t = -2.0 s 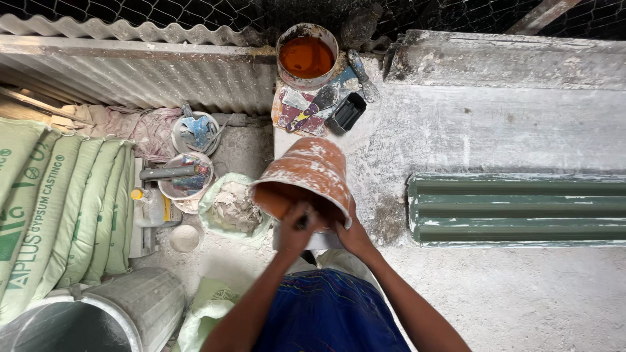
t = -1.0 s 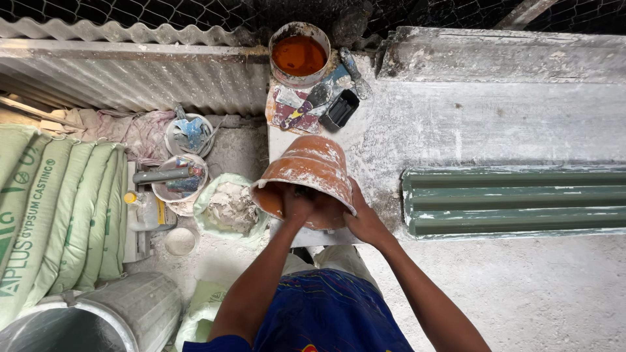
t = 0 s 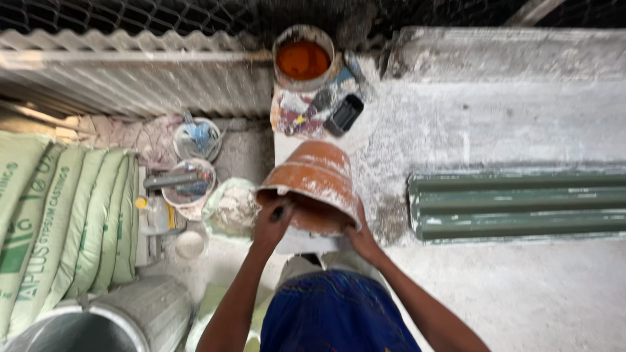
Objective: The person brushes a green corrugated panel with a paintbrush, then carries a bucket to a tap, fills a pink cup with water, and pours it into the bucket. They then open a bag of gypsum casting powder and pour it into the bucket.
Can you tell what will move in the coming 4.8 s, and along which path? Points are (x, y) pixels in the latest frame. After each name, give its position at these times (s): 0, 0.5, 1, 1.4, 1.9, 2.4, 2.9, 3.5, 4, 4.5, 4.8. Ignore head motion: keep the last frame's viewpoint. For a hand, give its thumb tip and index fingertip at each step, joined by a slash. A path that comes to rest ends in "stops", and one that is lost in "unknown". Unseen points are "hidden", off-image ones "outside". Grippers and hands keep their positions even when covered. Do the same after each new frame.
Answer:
orange plastic bucket: (310, 188) (319, 187) (315, 189) (313, 187) (315, 188) (316, 188) (316, 186) (313, 189) (316, 200) (306, 195) (305, 195)
wide yellow paintbrush with black-tipped handle: (280, 209) (306, 203) (293, 201) (276, 214) (299, 217) (306, 196) (317, 219) (318, 223) (309, 179) (313, 192) (310, 200)
left hand: (295, 210)/(289, 201) (307, 204)/(305, 196) (308, 209)/(302, 200) (290, 210)/(287, 204) (312, 211)/(306, 208) (318, 196)/(314, 188) (327, 216)/(322, 215) (338, 223)/(332, 211) (316, 181)/(309, 169) (304, 193)/(313, 188) (314, 192)/(323, 191)
right hand: (346, 229)/(358, 197) (355, 229)/(365, 184) (346, 232)/(364, 198) (343, 231)/(362, 201) (345, 230)/(342, 219) (348, 227)/(361, 184) (348, 224)/(367, 195) (346, 222)/(363, 195) (333, 173)/(330, 141) (310, 165)/(299, 147) (307, 163)/(294, 143)

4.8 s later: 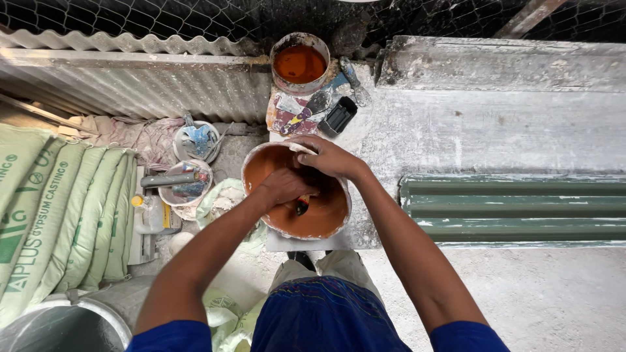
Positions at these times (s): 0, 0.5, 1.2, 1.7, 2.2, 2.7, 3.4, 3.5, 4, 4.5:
orange plastic bucket: (296, 191) (295, 189) (291, 188) (290, 182) (288, 180) (288, 180) (294, 182) (296, 181) (302, 188) (339, 173)
wide yellow paintbrush with black-tipped handle: (303, 198) (306, 170) (305, 202) (312, 186) (309, 196) (301, 204) (274, 165) (262, 155) (310, 186) (247, 138)
left hand: (307, 191)/(316, 190) (324, 175)/(324, 171) (312, 197)/(320, 191) (309, 190)/(311, 187) (299, 198)/(316, 185) (292, 195)/(311, 182) (289, 173)/(281, 180) (271, 161)/(270, 140) (325, 187)/(328, 189) (247, 134)/(247, 134)
right hand: (300, 159)/(287, 140) (295, 153)/(291, 138) (282, 144)/(279, 140) (290, 136)/(286, 134) (289, 134)/(286, 132) (285, 133)/(282, 133) (304, 135)/(299, 133) (311, 137)/(303, 136) (323, 152)/(315, 146) (387, 159)/(379, 151)

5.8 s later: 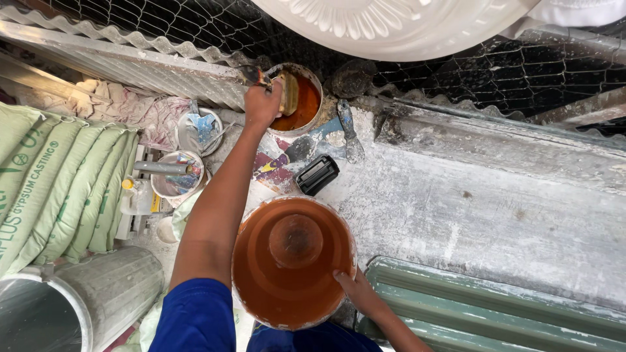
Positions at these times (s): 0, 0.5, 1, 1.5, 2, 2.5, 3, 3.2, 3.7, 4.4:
orange plastic bucket: (293, 261) (293, 261) (293, 261) (293, 261) (291, 261) (282, 253) (256, 243) (263, 250) (252, 246) (252, 246)
wide yellow paintbrush with black-tipped handle: (277, 88) (279, 87) (276, 91) (259, 80) (260, 101) (259, 100) (179, 180) (198, 241) (333, 331) outside
left hand: (279, 80)/(277, 94) (283, 87)/(276, 95) (281, 97)/(282, 87) (264, 80)/(263, 70) (270, 98)/(272, 86) (271, 109)/(271, 99) (158, 189)/(164, 162) (176, 249)/(184, 220) (312, 335)/(317, 304) outside
right hand: (338, 271)/(337, 263) (338, 271)/(338, 266) (340, 271)/(340, 264) (341, 270)/(340, 265) (344, 263)/(340, 257) (335, 255)/(330, 244) (301, 256)/(298, 241) (293, 264)/(317, 250) outside/(352, 332) outside

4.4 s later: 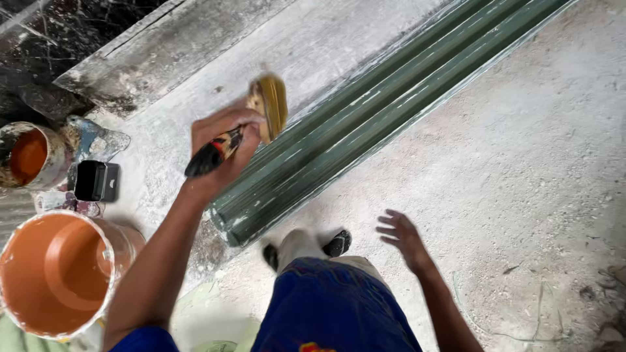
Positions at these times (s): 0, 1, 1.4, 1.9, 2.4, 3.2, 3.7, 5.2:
wide yellow paintbrush with black-tipped handle: (246, 122) outside outside outside outside outside outside (511, 31)
left hand: (241, 125)/(242, 115) outside outside outside outside outside outside (523, 31)/(514, 26)
right hand: (401, 220)/(385, 213) (587, 73)/(575, 68) outside outside outside outside outside (587, 106)/(565, 111)

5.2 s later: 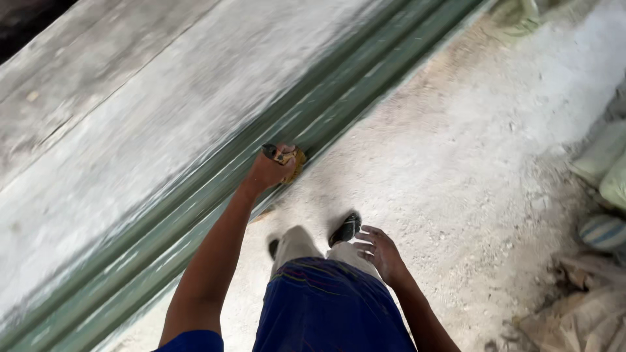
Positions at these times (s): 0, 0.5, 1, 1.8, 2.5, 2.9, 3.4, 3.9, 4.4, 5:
wide yellow paintbrush with black-tipped handle: (285, 158) (169, 274) (92, 336) outside outside (113, 347) (232, 230) (358, 120) (454, 30) outside
left hand: (294, 160)/(291, 151) (174, 282)/(171, 265) (101, 345)/(97, 325) outside outside (113, 340)/(108, 332) (234, 230)/(233, 216) (355, 123)/(357, 106) (448, 42)/(459, 15) outside
right hand: (368, 233)/(362, 228) (283, 299)/(280, 287) (216, 336)/(216, 323) outside outside outside/(179, 344) (301, 275)/(301, 264) (397, 175)/(389, 170) (501, 82)/(488, 84) (604, 8)/(583, 16)

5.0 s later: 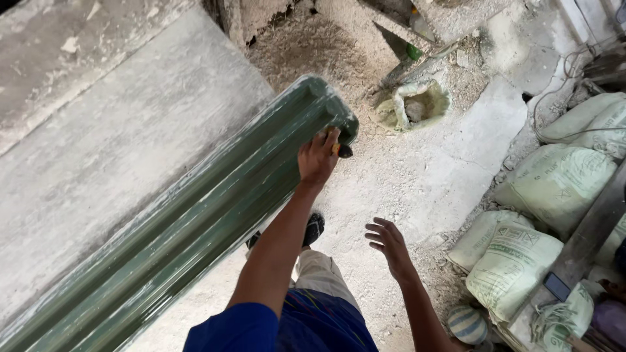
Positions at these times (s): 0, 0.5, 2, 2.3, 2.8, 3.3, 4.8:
wide yellow paintbrush with black-tipped handle: (335, 144) (347, 129) (169, 239) (46, 341) outside outside outside
left hand: (334, 141)/(337, 130) (352, 129)/(353, 112) (175, 244)/(166, 240) outside/(45, 347) outside outside outside
right hand: (381, 227)/(373, 219) (394, 223)/(385, 218) (272, 244)/(262, 238) (161, 324)/(159, 319) outside outside outside

